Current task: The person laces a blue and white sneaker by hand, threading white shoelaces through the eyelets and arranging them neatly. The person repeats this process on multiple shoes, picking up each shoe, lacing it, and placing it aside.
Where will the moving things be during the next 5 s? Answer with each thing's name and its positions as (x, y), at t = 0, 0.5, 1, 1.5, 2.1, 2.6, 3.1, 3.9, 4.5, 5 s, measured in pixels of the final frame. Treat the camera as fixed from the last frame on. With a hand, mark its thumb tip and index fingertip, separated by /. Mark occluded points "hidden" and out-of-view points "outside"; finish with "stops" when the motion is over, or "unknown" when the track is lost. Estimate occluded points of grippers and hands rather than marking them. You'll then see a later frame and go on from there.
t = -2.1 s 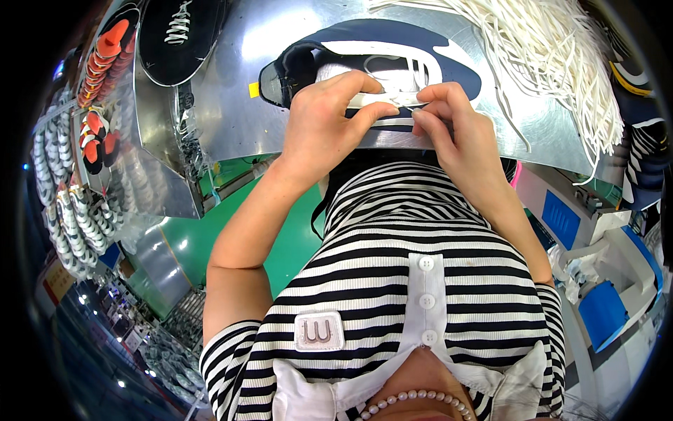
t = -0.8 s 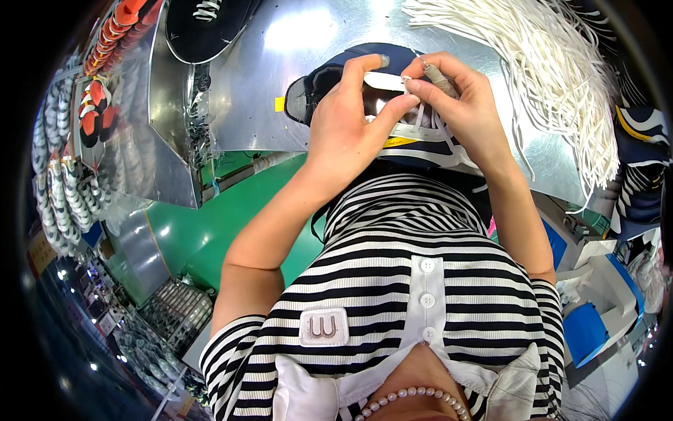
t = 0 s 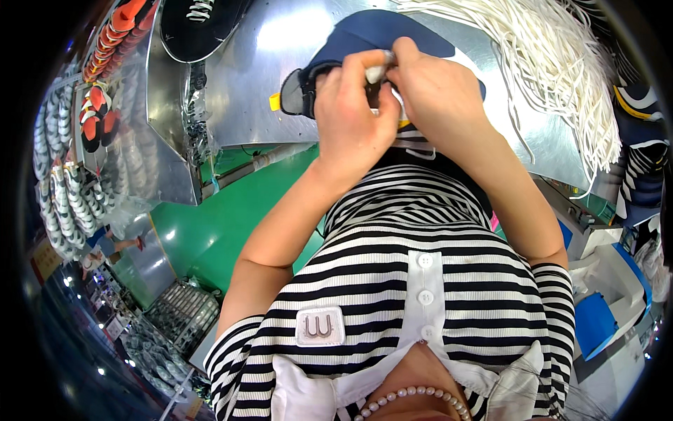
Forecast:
blue and white sneaker: (385, 76) (383, 67) (377, 52) (403, 17) (400, 15) (401, 53) (405, 52) (401, 57) (397, 88) (401, 88)
white shoelace: (412, 139) (426, 90) (428, 82) (446, 60) (449, 80) (442, 58) (444, 55) (430, 74) (419, 120) (423, 125)
lacing hook tool: (387, 59) (484, 87) (458, 120) (481, 85) (461, 179) (477, 50) (480, 86) (451, 91) (433, 75) (443, 89)
left hand: (384, 88)/(376, 63) (373, 64)/(354, 37) (397, 85)/(386, 68) (419, 78)/(419, 66) (413, 69)/(414, 40) (428, 79)/(417, 64) (436, 84)/(413, 67) (430, 103)/(417, 88) (408, 116)/(407, 108) (416, 122)/(413, 117)
right hand: (400, 82)/(407, 71) (457, 80)/(470, 76) (433, 124)/(440, 113) (454, 79)/(445, 78) (436, 175)/(432, 173) (450, 46)/(456, 37) (477, 85)/(482, 78) (443, 98)/(454, 90) (428, 87)/(430, 76) (434, 104)/(434, 88)

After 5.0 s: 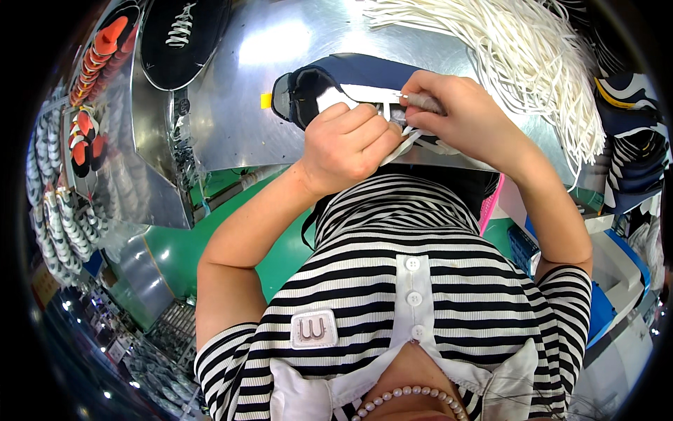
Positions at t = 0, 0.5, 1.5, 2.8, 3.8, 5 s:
blue and white sneaker: (379, 103) (391, 99) (369, 101) (378, 99) (379, 96) (386, 90)
white shoelace: (402, 139) (438, 118) (403, 108) (411, 108) (402, 98) (409, 92)
lacing hook tool: (420, 101) (422, 101) (429, 100) (434, 98) (450, 92) (439, 72)
left hand: (395, 136)/(391, 132) (401, 144)/(401, 132) (386, 99)/(367, 77) (395, 98)/(378, 72) (391, 102)/(382, 67) (393, 72)/(387, 57)

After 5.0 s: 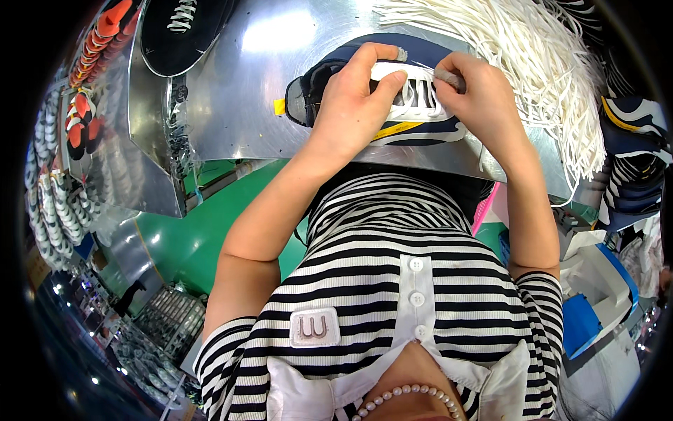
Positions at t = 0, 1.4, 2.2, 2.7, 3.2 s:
blue and white sneaker: (391, 91) (392, 93) (386, 82) (394, 108) (389, 105)
white shoelace: (414, 95) (413, 88) (400, 73) (421, 116) (419, 109)
lacing hook tool: (447, 77) (426, 137) (410, 120) (467, 79) (487, 75)
left hand: (400, 74)/(395, 58) (399, 107)/(381, 106) (383, 124)/(387, 103) (395, 145)/(395, 126) (338, 173)/(307, 143)
right hand: (439, 82)/(443, 76) (421, 140)/(425, 133) (406, 118)/(420, 115) (462, 81)/(468, 71) (487, 74)/(481, 66)

